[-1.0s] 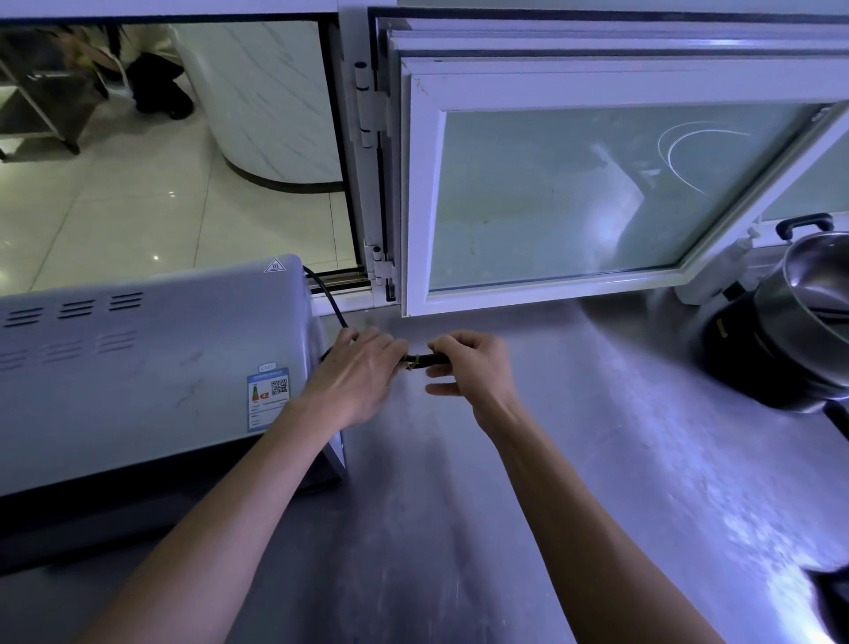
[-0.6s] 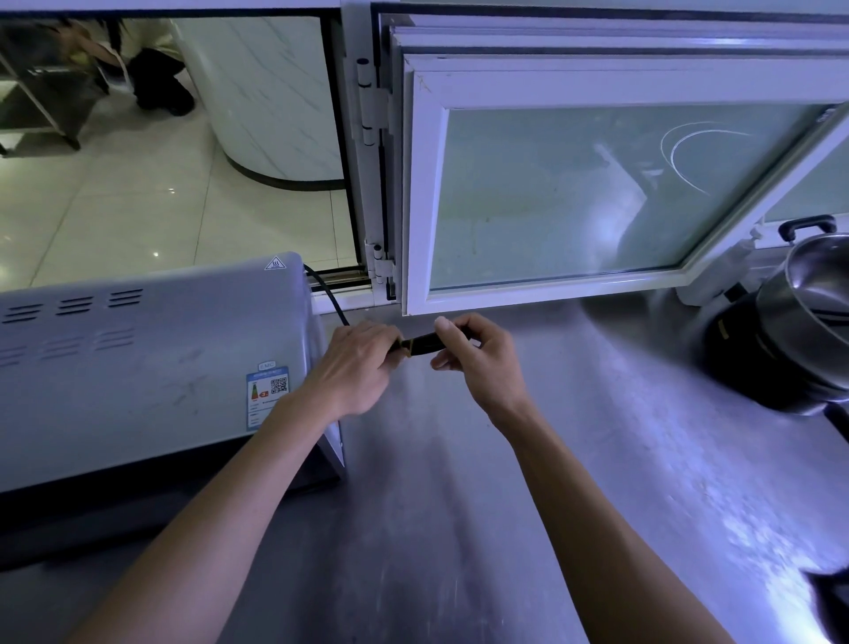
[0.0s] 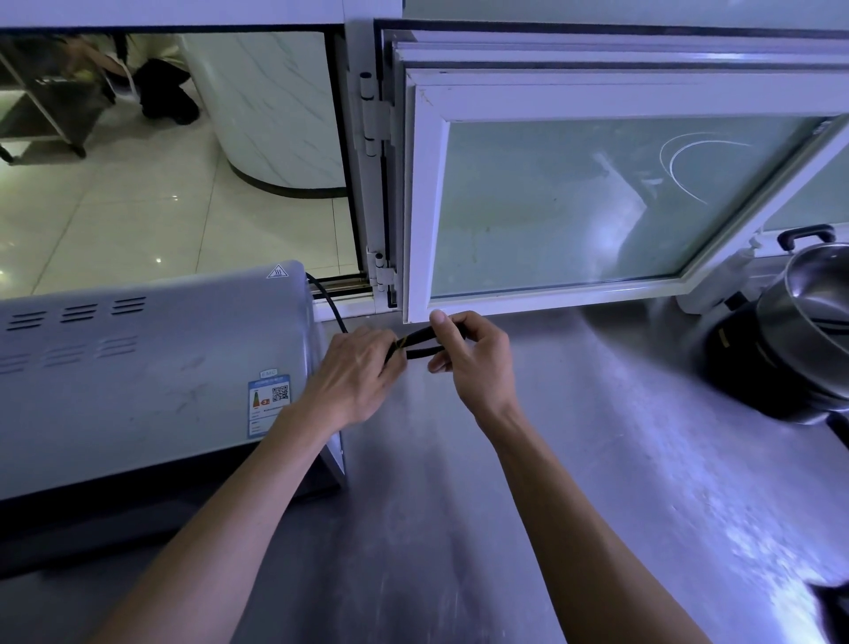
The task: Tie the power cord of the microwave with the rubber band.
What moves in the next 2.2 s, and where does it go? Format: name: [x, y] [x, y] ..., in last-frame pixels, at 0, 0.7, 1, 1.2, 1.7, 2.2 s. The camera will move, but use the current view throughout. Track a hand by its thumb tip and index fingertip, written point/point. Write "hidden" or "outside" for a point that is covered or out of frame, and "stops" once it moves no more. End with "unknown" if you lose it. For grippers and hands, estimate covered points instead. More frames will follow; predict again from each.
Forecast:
black power cord: [419, 344] [416, 344] [420, 346] [420, 358] [414, 377] [406, 368]
yellow rubber band: [399, 345] [394, 347] [399, 349] [403, 357] [404, 378] hidden
left hand: [403, 344]/[388, 366] [399, 346]/[400, 358] [408, 350]/[406, 357] [409, 359]/[409, 358] [407, 389]/[395, 359] [400, 387]/[400, 363]
right hand: [435, 311]/[436, 339] [443, 312]/[439, 337] [444, 320]/[440, 340] [443, 344]/[445, 357] [426, 392]/[431, 391] [433, 381]/[432, 357]

